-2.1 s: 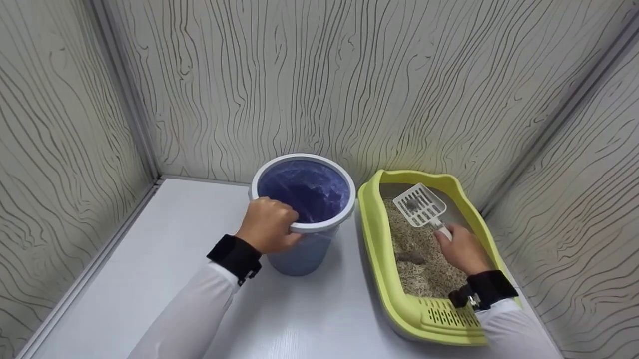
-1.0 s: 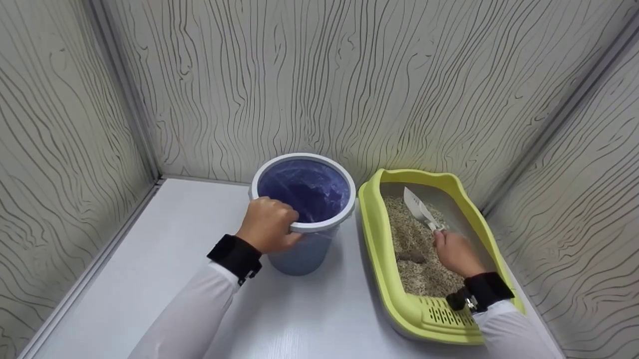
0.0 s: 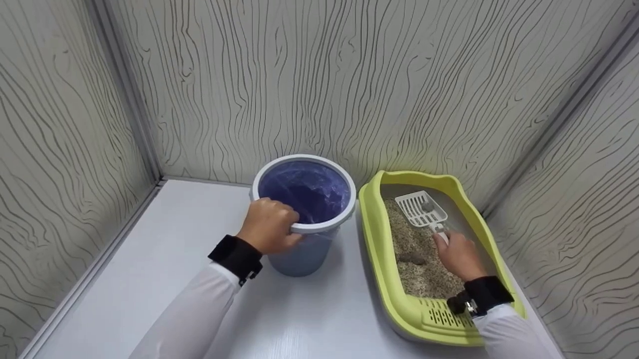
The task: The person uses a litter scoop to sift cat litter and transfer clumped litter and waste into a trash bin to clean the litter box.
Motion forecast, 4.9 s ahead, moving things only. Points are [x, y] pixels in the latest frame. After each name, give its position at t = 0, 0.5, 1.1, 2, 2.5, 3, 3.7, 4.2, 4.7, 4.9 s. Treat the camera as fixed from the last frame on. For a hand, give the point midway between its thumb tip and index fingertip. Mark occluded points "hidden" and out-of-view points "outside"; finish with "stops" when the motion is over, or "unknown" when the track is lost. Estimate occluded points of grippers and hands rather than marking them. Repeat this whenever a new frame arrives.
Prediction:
white slotted litter scoop: [422, 210] [421, 206] [408, 184] [336, 178] [324, 182] [325, 183] [342, 176] [395, 181] [433, 187] [444, 196]
small grey litter clump: [427, 207] [425, 202] [410, 179] [325, 187] [314, 210] hidden hidden hidden hidden hidden
right hand: [446, 249] [447, 246] [437, 225] [375, 209] [364, 208] [364, 208] [382, 208] [434, 216] [469, 219] [482, 233]

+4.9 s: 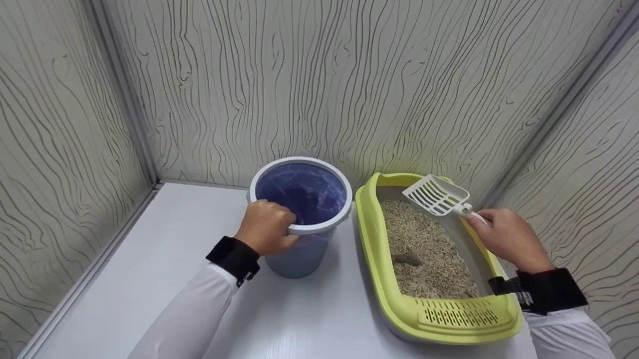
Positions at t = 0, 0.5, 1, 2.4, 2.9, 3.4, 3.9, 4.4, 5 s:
white slotted litter scoop: [438, 196] [442, 244] [435, 272] [414, 242] [402, 229] [406, 224] [431, 213] [432, 209] [429, 206]
small grey litter clump: [413, 261] [413, 261] [413, 261] [404, 233] [398, 221] [405, 219] [426, 210] [428, 207] [426, 203]
right hand: [475, 233] [477, 262] [471, 277] [438, 263] [422, 255] [428, 253] [453, 250] stops

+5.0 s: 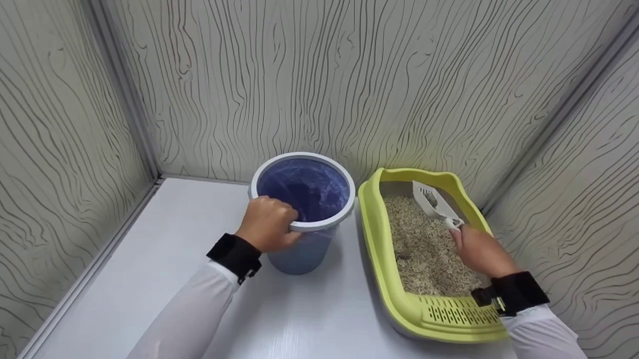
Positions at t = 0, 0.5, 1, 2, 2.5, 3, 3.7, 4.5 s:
white slotted litter scoop: [434, 202] [432, 206] [430, 205] [429, 206] [419, 195] [372, 170] [324, 179] [321, 178]
small grey litter clump: [431, 199] [437, 201] [418, 210] [417, 210] [408, 199] [360, 179] [325, 189] hidden
right hand: [461, 246] [457, 247] [454, 246] [454, 245] [445, 235] [407, 213] [365, 209] [363, 208]

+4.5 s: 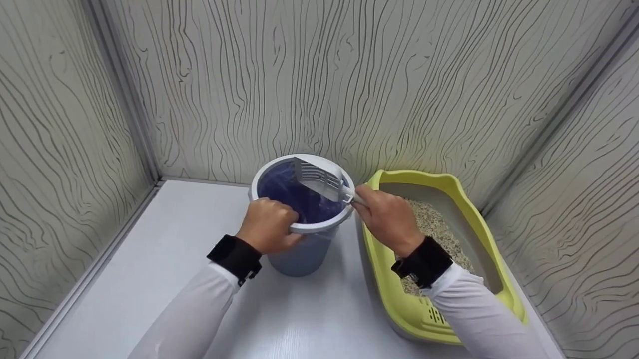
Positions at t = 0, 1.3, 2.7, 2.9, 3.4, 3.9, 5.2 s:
white slotted litter scoop: [321, 179] [345, 176] [440, 190] [441, 193] [452, 194] [461, 193] [454, 204]
left hand: [303, 240] [303, 242] [376, 283] [384, 295] [390, 296] [398, 294] [387, 282]
right hand: [363, 210] [384, 216] [468, 234] [471, 234] [481, 236] [489, 240] [491, 250]

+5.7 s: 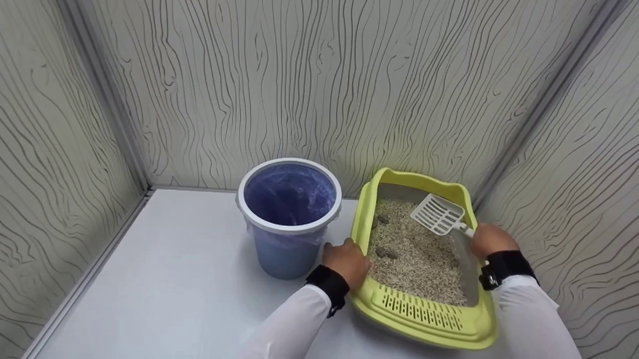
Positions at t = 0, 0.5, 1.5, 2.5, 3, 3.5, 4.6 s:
left hand: [371, 270] [366, 279] [359, 262] [356, 268] [393, 295] [387, 286] [381, 282]

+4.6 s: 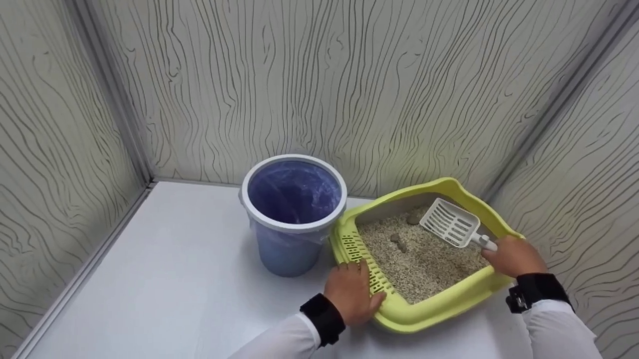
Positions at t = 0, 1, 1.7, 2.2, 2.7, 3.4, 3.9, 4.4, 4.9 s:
white slotted litter scoop: [451, 223] [448, 232] [441, 233] [429, 215] [435, 230] [419, 237] [409, 242] [396, 236] [416, 224]
left hand: [380, 283] [376, 283] [367, 275] [354, 268] [293, 229] [293, 234] stops
right hand: [495, 264] [492, 275] [479, 281] [468, 243] [467, 244] unknown

